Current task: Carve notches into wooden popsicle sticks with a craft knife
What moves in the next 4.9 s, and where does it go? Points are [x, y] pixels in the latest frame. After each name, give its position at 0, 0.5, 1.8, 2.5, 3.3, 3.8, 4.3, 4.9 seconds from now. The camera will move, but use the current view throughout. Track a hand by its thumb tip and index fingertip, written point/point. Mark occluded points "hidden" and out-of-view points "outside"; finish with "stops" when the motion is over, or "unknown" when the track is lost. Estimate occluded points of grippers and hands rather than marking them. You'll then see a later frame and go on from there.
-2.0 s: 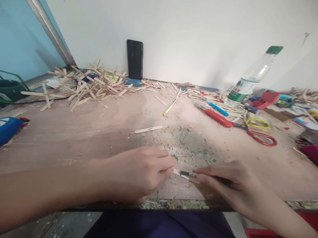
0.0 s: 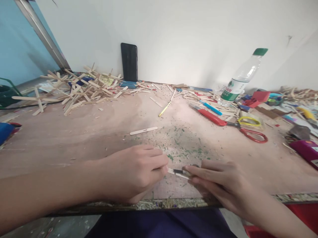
wooden-handled craft knife: [203, 178] [198, 172] hidden [195, 172] [195, 172] [194, 172] [195, 171] [198, 170]
wooden popsicle stick: [176, 173] [170, 166] [168, 169] [168, 168] [169, 169] [168, 169] [168, 168] [170, 172]
left hand: [156, 175]/[162, 177] [164, 176]/[158, 185] [168, 177]/[178, 160] [167, 177]/[178, 159] [168, 178]/[178, 158] [168, 178]/[178, 158] [168, 179]/[177, 156] [157, 156]/[157, 168]
right hand: [193, 179]/[181, 176] [191, 172]/[179, 170] unknown

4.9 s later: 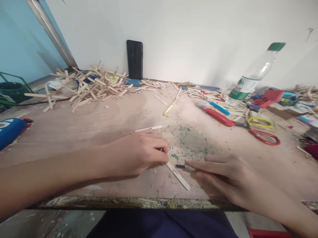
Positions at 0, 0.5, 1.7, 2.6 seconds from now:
wooden-handled craft knife: [205, 172] [202, 172] [201, 158] [206, 154]
wooden popsicle stick: [175, 172] [175, 174] [171, 162] [179, 161]
left hand: [162, 155]/[162, 167] [159, 162]/[164, 169] [171, 174]/[172, 155] [183, 188]/[180, 153]
right hand: [195, 172]/[183, 169] [191, 174]/[177, 166] [188, 161]/[179, 164] [195, 156]/[183, 155]

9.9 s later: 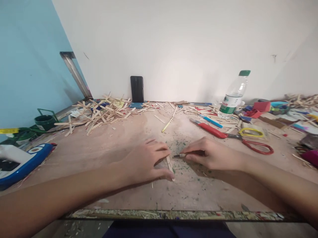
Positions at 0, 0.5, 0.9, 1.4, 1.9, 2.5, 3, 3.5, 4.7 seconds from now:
wooden-handled craft knife: [196, 153] [199, 153] [197, 158] [196, 162] [193, 161] [193, 160] [193, 161] hidden [194, 161]
left hand: [176, 177]/[172, 157] [167, 162]/[167, 166] [168, 165]/[169, 169] [169, 166]/[169, 170] [169, 165]/[168, 171] [169, 164]/[168, 172] [169, 164]/[168, 172] [168, 164]/[168, 172] [157, 169]/[156, 179]
right hand: [185, 158]/[180, 160] [186, 155]/[186, 163] [190, 163]/[189, 168] [187, 165]/[185, 172] [183, 164]/[198, 176] [181, 167]/[191, 174] [179, 169]/[192, 163] unknown

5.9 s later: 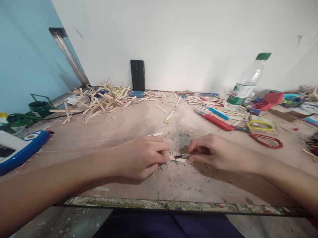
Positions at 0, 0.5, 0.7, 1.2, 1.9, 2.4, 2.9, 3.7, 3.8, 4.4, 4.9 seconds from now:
wooden popsicle stick: [176, 159] [176, 159] [177, 159] [177, 159] [171, 159] [170, 161] [170, 160] [171, 161] [171, 161] [171, 162] [175, 159]
left hand: [158, 160]/[158, 170] [159, 161]/[158, 171] [159, 161]/[158, 171] [159, 160]/[159, 169] [178, 175]/[171, 145] [180, 178]/[174, 145] [180, 178]/[174, 145] [180, 179]/[175, 144] [180, 178]/[175, 144] [167, 150]/[175, 152] [168, 156]/[169, 162]
right hand: [186, 159]/[191, 161] [186, 157]/[196, 166] [186, 158]/[195, 165] [189, 158]/[200, 165] [184, 158]/[194, 168] [182, 160]/[187, 166] [180, 160]/[185, 167] [181, 159]/[188, 168] [181, 160]/[184, 166] [187, 152]/[187, 158] [189, 155]/[187, 161]

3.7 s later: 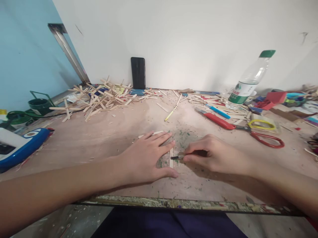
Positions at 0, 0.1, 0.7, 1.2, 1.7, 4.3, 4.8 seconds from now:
wooden popsicle stick: [171, 159] [171, 159] [172, 160] [176, 158] [177, 158] [177, 158] [176, 142]
left hand: [181, 177]/[175, 143] [180, 177]/[175, 143] [168, 148]/[175, 151] [169, 154]/[170, 160] [169, 155]/[171, 162] [169, 153]/[169, 160] [166, 137]/[168, 143]
right hand: [182, 158]/[189, 166] [181, 159]/[184, 164] [188, 151]/[188, 157] [190, 154]/[188, 160] [191, 153]/[186, 158] unknown

